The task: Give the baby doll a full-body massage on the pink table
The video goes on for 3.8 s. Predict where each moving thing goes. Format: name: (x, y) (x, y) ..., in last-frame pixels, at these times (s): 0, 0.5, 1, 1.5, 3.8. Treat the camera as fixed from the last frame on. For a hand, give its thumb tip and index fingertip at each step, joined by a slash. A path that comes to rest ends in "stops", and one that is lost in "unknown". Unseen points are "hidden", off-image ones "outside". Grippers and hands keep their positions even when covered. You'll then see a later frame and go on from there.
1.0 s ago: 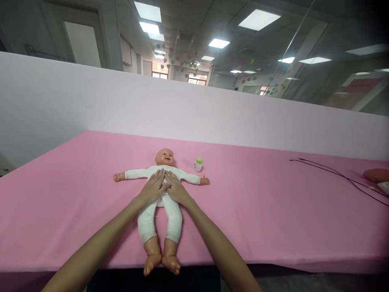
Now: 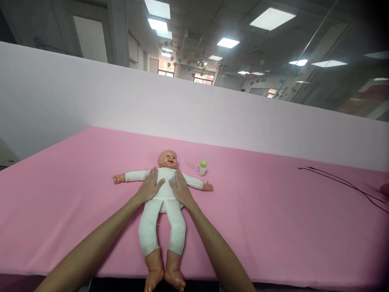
baby doll in white bodysuit: (165, 193) (165, 193) (165, 193) (165, 193) (161, 186)
left hand: (164, 179)/(158, 169) (170, 190)/(166, 176) (160, 186)/(154, 176) (172, 180)/(166, 170) (134, 231)/(142, 225)
right hand: (169, 180)/(175, 171) (165, 191)/(165, 178) (173, 185)/(179, 175) (167, 181)/(171, 170) (203, 167)/(202, 170)

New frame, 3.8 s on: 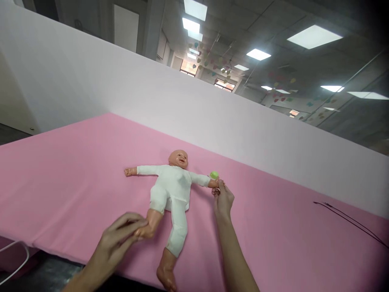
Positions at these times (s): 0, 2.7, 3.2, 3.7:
left hand: (140, 231)/(148, 226) (138, 254)/(144, 247) (169, 193)/(170, 195) (142, 244)/(148, 238)
right hand: (218, 180)/(215, 182) (212, 181)/(210, 189) (196, 183)/(195, 185) (216, 179)/(213, 185)

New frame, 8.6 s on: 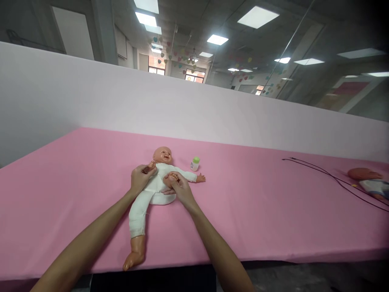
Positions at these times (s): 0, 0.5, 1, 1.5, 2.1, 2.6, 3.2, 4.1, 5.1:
left hand: (156, 166)/(154, 169) (125, 160)/(127, 164) (154, 172)/(153, 170) (136, 160)/(137, 163) (132, 160)/(133, 166) (157, 173)/(157, 171) (135, 158)/(135, 162) stops
right hand: (170, 175)/(168, 174) (180, 248)/(177, 231) (166, 177)/(167, 172) (176, 227)/(173, 215) (176, 226)/(174, 214) (163, 179)/(164, 177) (177, 236)/(175, 226) (177, 232)/(174, 221) (172, 230)/(170, 220)

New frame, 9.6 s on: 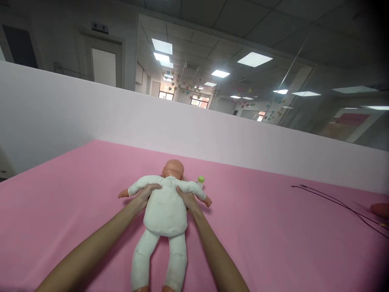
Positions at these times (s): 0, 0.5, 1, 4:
right hand: (177, 185)/(178, 177) (174, 187)/(176, 179) (181, 192)/(179, 199) (171, 181)/(175, 165)

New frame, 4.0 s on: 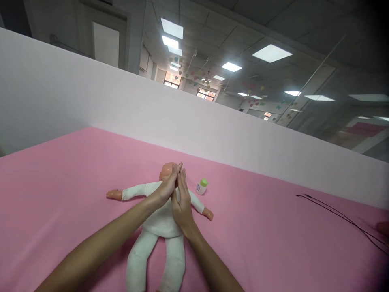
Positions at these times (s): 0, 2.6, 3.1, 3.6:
left hand: (177, 161)/(185, 163) (159, 215)/(159, 221) (154, 228)/(157, 235) (158, 204)/(156, 210)
right hand: (171, 186)/(178, 168) (170, 213)/(167, 220) (169, 225)/(166, 229) unknown

